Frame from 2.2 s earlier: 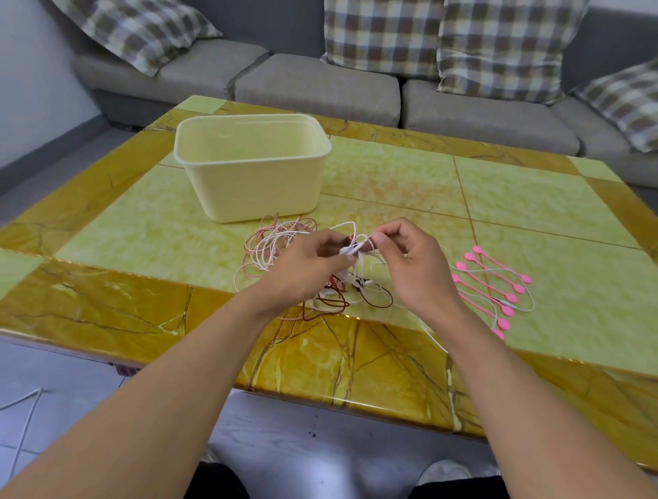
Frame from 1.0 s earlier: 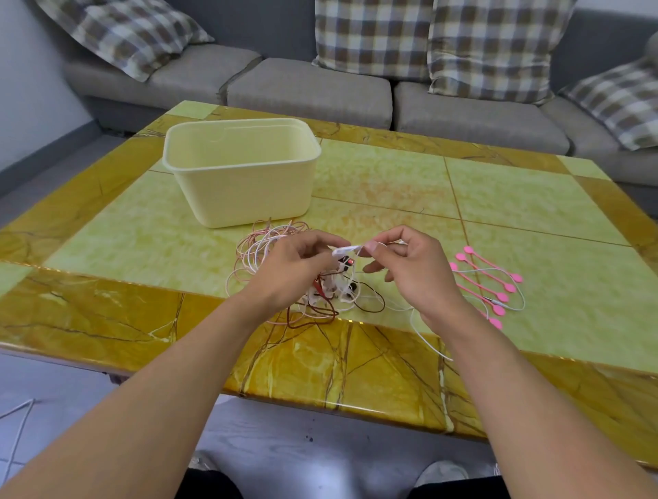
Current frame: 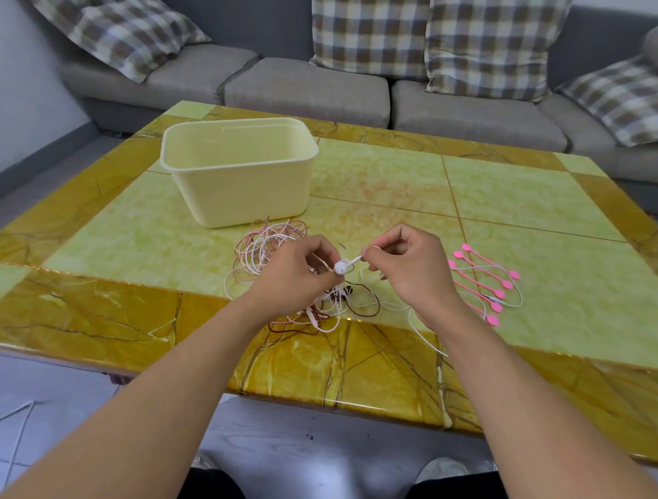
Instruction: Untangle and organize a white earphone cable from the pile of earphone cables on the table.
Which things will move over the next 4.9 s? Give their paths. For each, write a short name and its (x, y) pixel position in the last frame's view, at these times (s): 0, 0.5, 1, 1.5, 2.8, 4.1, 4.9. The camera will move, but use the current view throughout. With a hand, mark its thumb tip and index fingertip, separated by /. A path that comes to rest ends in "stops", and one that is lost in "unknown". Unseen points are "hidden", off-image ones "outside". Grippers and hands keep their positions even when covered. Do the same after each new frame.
white earphone cable: (354, 261) (358, 268) (374, 272) (410, 270) (416, 250) (347, 288) (411, 267)
tangled pile of earphone cables: (284, 268) (281, 267) (280, 266) (278, 265) (253, 260) (246, 252) (246, 256)
left hand: (346, 273)/(337, 267) (350, 271)/(338, 273) (363, 290)/(348, 284) (364, 302)/(355, 281) (352, 316)/(331, 251) (331, 288)/(317, 282) (319, 272)/(323, 269)
right hand: (363, 252)/(371, 252) (368, 259)/(373, 259) (383, 254)/(388, 256) (421, 232)/(426, 236) (445, 238)/(440, 238) (337, 292)/(340, 306) (448, 230)/(450, 238)

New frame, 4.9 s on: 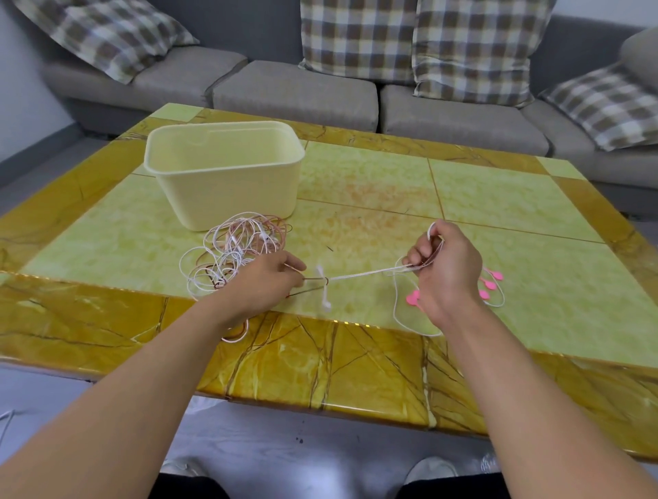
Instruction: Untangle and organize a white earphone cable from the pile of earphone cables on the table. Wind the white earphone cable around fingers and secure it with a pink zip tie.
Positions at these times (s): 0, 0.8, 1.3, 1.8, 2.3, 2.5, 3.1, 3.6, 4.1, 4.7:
white earphone cable: (396, 270) (357, 287) (359, 334) (383, 308) (388, 303) (387, 305) (409, 304) (370, 330) (367, 332) (353, 331)
left hand: (305, 275)/(310, 272) (308, 285)/(313, 296) (316, 266)/(303, 289) (365, 304)/(351, 276) (385, 330)/(356, 310) (367, 342)/(353, 315) (368, 279)/(364, 273) (367, 258)/(341, 289) (362, 248)/(364, 269) (335, 266)/(360, 247)
right hand: (431, 232)/(433, 241) (338, 294)/(342, 302) (320, 300)/(343, 307) (460, 268)/(461, 267) (497, 304)/(494, 308) (493, 307)/(495, 312) (467, 241)/(462, 242) (386, 294)/(395, 287) (383, 275)/(386, 280) (355, 318)/(355, 327)

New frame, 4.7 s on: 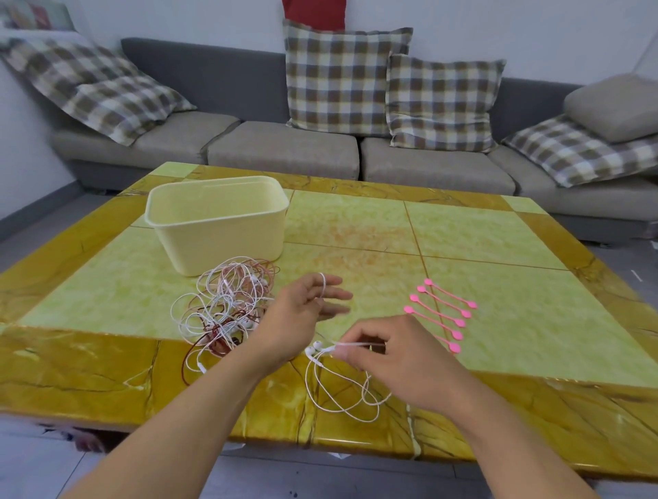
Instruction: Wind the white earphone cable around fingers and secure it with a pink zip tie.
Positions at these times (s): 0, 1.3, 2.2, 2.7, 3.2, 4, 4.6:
white earphone cable: (334, 360) (331, 360) (320, 356) (322, 352) (339, 356) (330, 320) (344, 326)
left hand: (317, 301)/(338, 283) (310, 312)/(335, 291) (296, 268)/(315, 269) (297, 271)/(311, 269) (337, 306)/(357, 312) (325, 315)/(345, 323) (348, 337)/(374, 329)
right hand: (334, 346)/(334, 355) (338, 312)/(335, 332) (323, 346)/(311, 347) (332, 336)/(326, 347) (353, 300)/(350, 320) (330, 328)/(332, 348) (364, 287)/(363, 291)

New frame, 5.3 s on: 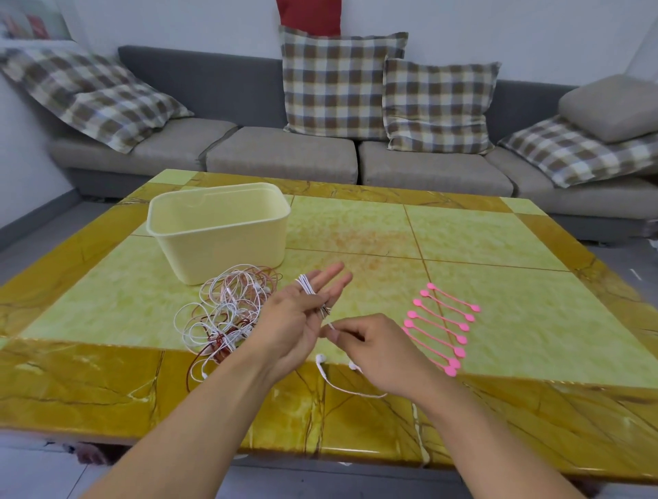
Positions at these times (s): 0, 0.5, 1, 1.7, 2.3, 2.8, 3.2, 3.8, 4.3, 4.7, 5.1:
white earphone cable: (319, 303) (328, 319) (321, 303) (334, 332) (332, 327) (332, 334) (335, 326) (332, 326) (338, 340) (351, 328) (385, 336)
left hand: (327, 300)/(324, 270) (324, 307)/(353, 335) (322, 278)/(335, 268) (341, 299)/(351, 353) (333, 304)/(318, 329) (336, 300)/(341, 339) (336, 280)/(333, 294) (367, 340)/(349, 344) (357, 366)/(339, 362) (365, 332)/(356, 355) (398, 339)/(399, 379)
right hand: (329, 327)/(324, 342) (358, 295)/(361, 316) (335, 326)/(321, 334) (345, 315)/(348, 317) (345, 315)/(336, 303) (344, 320)/(339, 320) (347, 308)/(344, 306) (339, 320)/(335, 315) (339, 336)/(338, 332) (362, 322)/(360, 318) (398, 327)/(396, 327)

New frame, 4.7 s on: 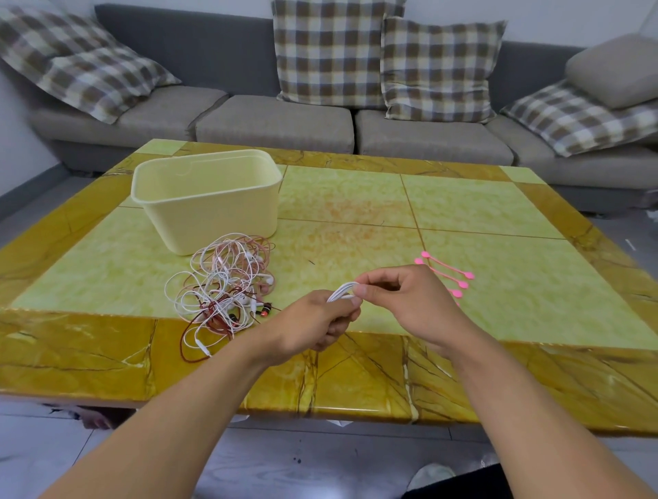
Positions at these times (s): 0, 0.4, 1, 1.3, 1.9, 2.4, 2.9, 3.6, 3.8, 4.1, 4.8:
white earphone cable: (343, 293) (377, 300) (370, 330) (359, 317) (357, 311) (366, 320) (368, 317) (352, 301) (359, 311) (359, 304) (344, 298)
left hand: (357, 297)/(348, 318) (390, 302)/(390, 340) (396, 324)/(405, 338) (380, 316)/(398, 324) (349, 330)/(377, 324) (368, 350)/(393, 334) (396, 330)/(375, 335) (383, 308)/(355, 316) (390, 320)/(368, 329) (367, 290)/(377, 304) (350, 289)/(363, 290)
right hand: (355, 287)/(352, 283) (391, 291)/(388, 291) (384, 311)/(379, 311) (375, 299)/(370, 297) (367, 299)/(364, 297) (373, 303)/(368, 300) (384, 307)/(380, 302) (377, 289)/(371, 274) (361, 300)/(358, 301) (366, 289)/(363, 291) (361, 297)/(363, 294)

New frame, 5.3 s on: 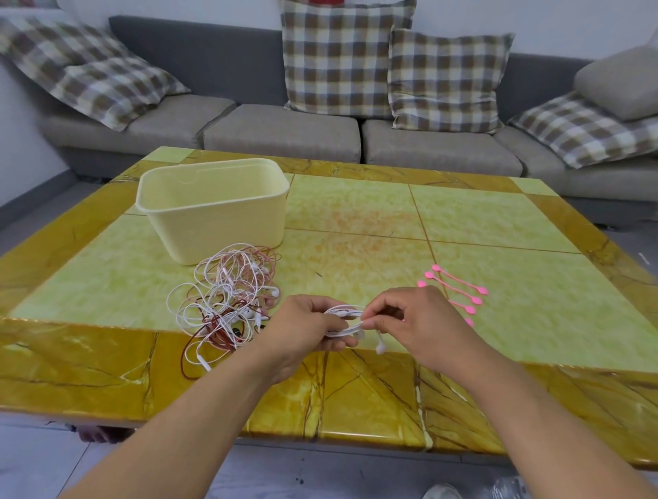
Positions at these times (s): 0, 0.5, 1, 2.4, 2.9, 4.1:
white earphone cable: (347, 321) (355, 334) (366, 339) (381, 334) (378, 336) (389, 327)
left hand: (344, 326)/(355, 316) (362, 339)/(356, 345) (366, 330)/(356, 353) (373, 328)/(391, 346) (395, 349)/(368, 365) (386, 314)/(386, 348)
right hand: (364, 320)/(361, 322) (360, 326)/(358, 329) (372, 330)/(373, 330) (388, 327)/(385, 321) (387, 325)/(384, 319) (391, 317)/(387, 308)

